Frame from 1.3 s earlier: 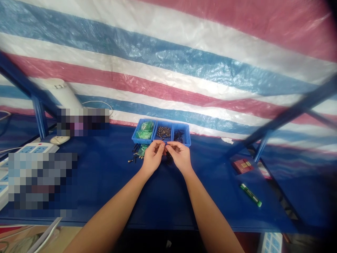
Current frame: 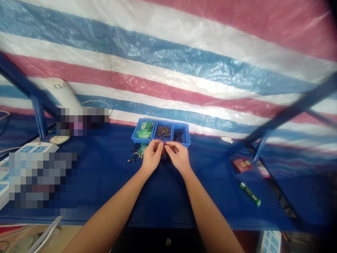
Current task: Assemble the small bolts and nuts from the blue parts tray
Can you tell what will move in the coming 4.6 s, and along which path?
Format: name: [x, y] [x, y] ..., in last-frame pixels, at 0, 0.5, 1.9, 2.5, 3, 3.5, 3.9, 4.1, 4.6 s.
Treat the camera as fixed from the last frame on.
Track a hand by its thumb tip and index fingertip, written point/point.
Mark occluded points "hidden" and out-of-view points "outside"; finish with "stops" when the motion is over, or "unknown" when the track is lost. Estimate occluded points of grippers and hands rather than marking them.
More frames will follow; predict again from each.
left hand: [163, 145]/[163, 146] [162, 144]/[164, 150] [165, 146]/[166, 151] [168, 149]/[169, 144] [165, 147]/[165, 145] stops
right hand: [167, 147]/[166, 144] [172, 143]/[172, 141] [173, 149]/[172, 151] [172, 142]/[170, 149] [168, 146]/[166, 144] stops

